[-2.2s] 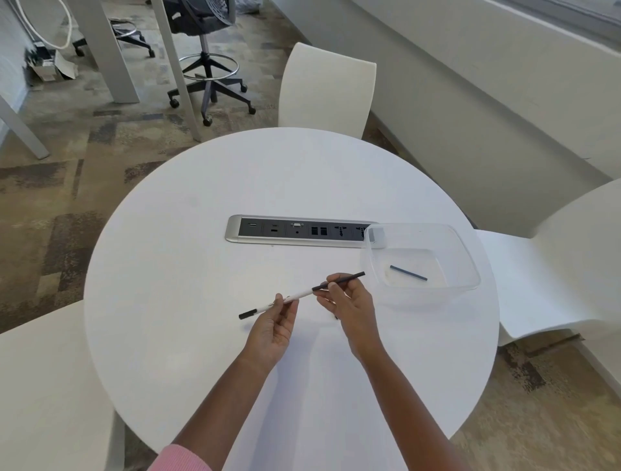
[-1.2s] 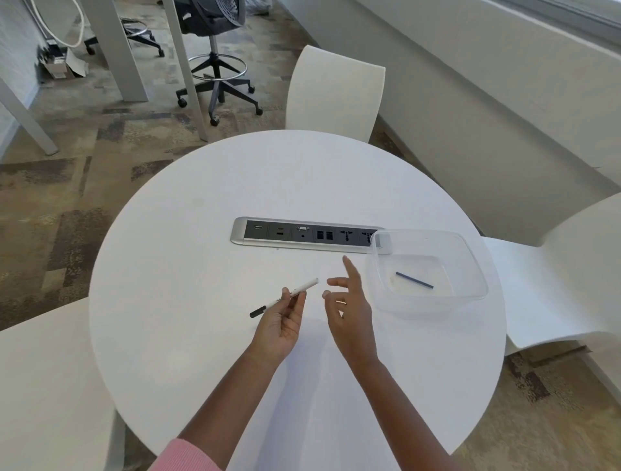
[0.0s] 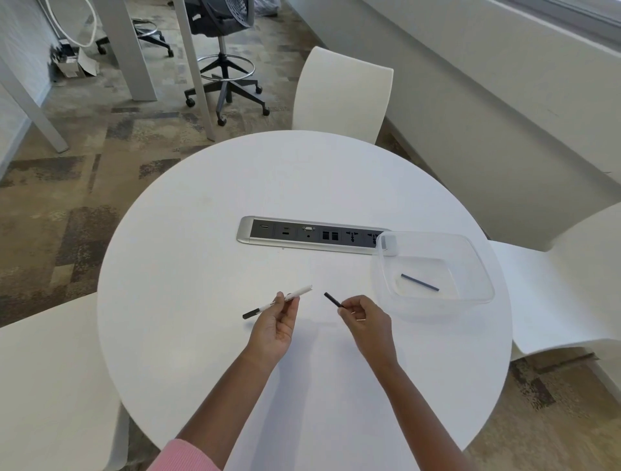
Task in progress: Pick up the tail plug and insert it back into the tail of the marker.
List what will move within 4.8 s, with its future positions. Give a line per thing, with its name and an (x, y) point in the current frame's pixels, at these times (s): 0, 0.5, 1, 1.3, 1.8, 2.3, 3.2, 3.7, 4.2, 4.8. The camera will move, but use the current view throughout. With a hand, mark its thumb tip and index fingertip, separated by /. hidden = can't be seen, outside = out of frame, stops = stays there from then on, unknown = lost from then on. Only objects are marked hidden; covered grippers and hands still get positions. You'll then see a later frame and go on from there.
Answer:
left hand: (285, 295)/(284, 295) (293, 298)/(292, 297) (295, 298)/(295, 298) (294, 296)/(294, 296) (296, 293)/(297, 293) (299, 293)/(300, 293) (314, 293)/(318, 294) (310, 292)/(317, 295) (315, 294)/(323, 297) (317, 295)/(321, 297)
right hand: (343, 310)/(343, 308) (345, 302)/(340, 297) (350, 301)/(343, 294) (352, 301)/(344, 294) (352, 301)/(345, 294) (354, 299)/(347, 292) (340, 305)/(335, 300) (339, 303)/(333, 299) (334, 306)/(328, 299) (334, 305)/(330, 303)

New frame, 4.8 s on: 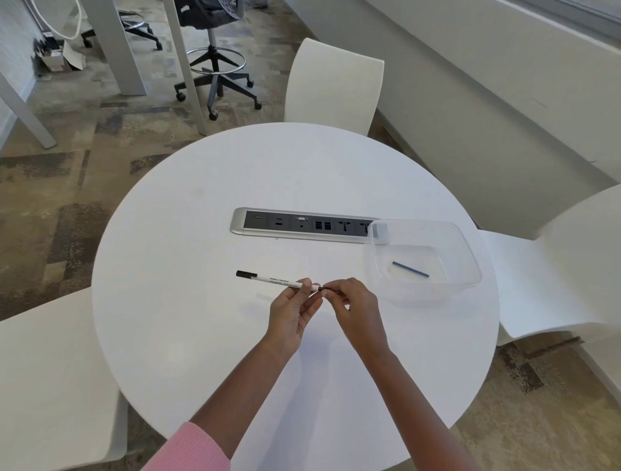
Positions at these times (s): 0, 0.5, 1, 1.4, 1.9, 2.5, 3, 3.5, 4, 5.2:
white marker with black cap: (278, 281) (277, 280) (280, 275) (280, 273) (281, 266) (282, 262) (274, 260) (280, 265) (280, 266) (291, 263)
black tail plug: (325, 288) (326, 287) (324, 286) (327, 285) (330, 278) (327, 277) (326, 276) (329, 281) hidden (344, 268)
left hand: (310, 281)/(314, 283) (309, 280)/(314, 281) (313, 277)/(317, 279) (311, 275)/(315, 277) (317, 271)/(321, 271) (318, 273)/(322, 273) (310, 266)/(315, 268) (315, 272)/(320, 272) (316, 275)/(322, 275) (285, 257)/(288, 255)
right hand: (326, 290)/(322, 288) (326, 288)/(324, 286) (330, 281)/(328, 300) (327, 285)/(328, 286) (331, 278)/(331, 287) (327, 282)/(327, 291) (322, 277)/(324, 281) (329, 279)/(329, 290) (326, 278)/(332, 295) (349, 268)/(343, 270)

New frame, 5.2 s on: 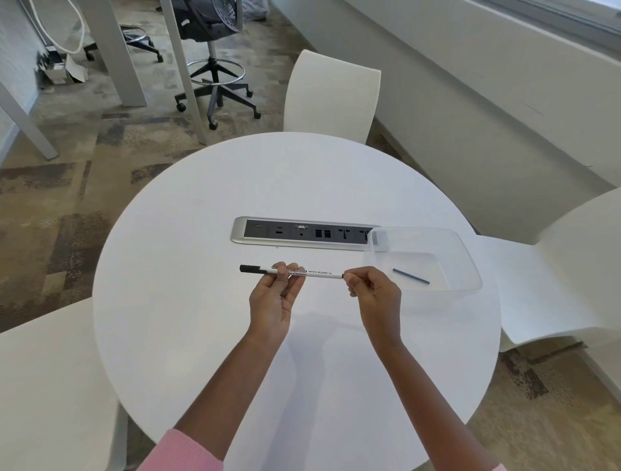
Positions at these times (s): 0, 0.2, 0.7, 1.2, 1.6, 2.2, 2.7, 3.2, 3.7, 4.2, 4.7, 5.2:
white marker with black cap: (292, 272) (292, 273) (288, 271) (283, 268) (285, 267) (279, 262) (282, 265) (287, 271) (284, 276) (285, 278) (287, 282) (287, 276)
black tail plug: (344, 277) (345, 281) (339, 289) (337, 275) (336, 285) (333, 273) (333, 271) (335, 278) stops
left hand: (286, 266)/(288, 265) (286, 266)/(289, 266) (283, 264)/(285, 263) (278, 262)/(280, 260) (281, 259)/(283, 258) (275, 256)/(276, 255) (277, 259)/(279, 258) (282, 261)/(285, 262) (280, 269)/(282, 268) (281, 269)/(284, 270) (283, 273)/(286, 275) (282, 271)/(285, 268)
right hand: (349, 276)/(344, 279) (347, 278)/(345, 283) (341, 284)/(336, 291) (343, 276)/(339, 273) (338, 287)/(337, 290) (331, 279)/(327, 274) (342, 268)/(337, 270) (335, 292)/(332, 302) (337, 290)/(333, 282) (344, 292)/(336, 297) (337, 297)/(331, 311) (343, 285)/(339, 278)

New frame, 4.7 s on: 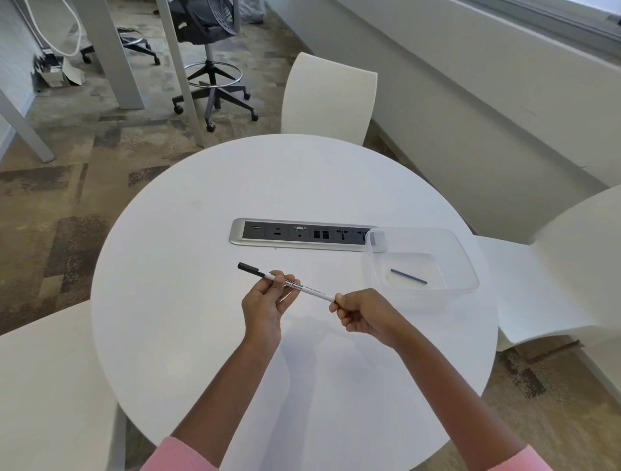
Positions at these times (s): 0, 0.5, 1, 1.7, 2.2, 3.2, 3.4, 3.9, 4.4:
white marker with black cap: (286, 283) (286, 277) (285, 283) (285, 279) (288, 277) (290, 276) (289, 276) (291, 286) (295, 294)
left hand: (282, 274)/(285, 275) (281, 271)/(283, 269) (280, 274)/(284, 275) (280, 273)/(282, 271) (283, 269)/(286, 269) (286, 272)/(288, 269) (284, 269)/(288, 268) (287, 277)/(291, 277) (294, 286)/(298, 288)
right hand: (335, 296)/(330, 310) (342, 285)/(338, 278) (342, 296)/(334, 310) (342, 285)/(335, 277) (347, 276)/(339, 274) (350, 276)/(345, 274) (351, 277)/(342, 278) (335, 309)/(331, 312) (317, 331)/(321, 332)

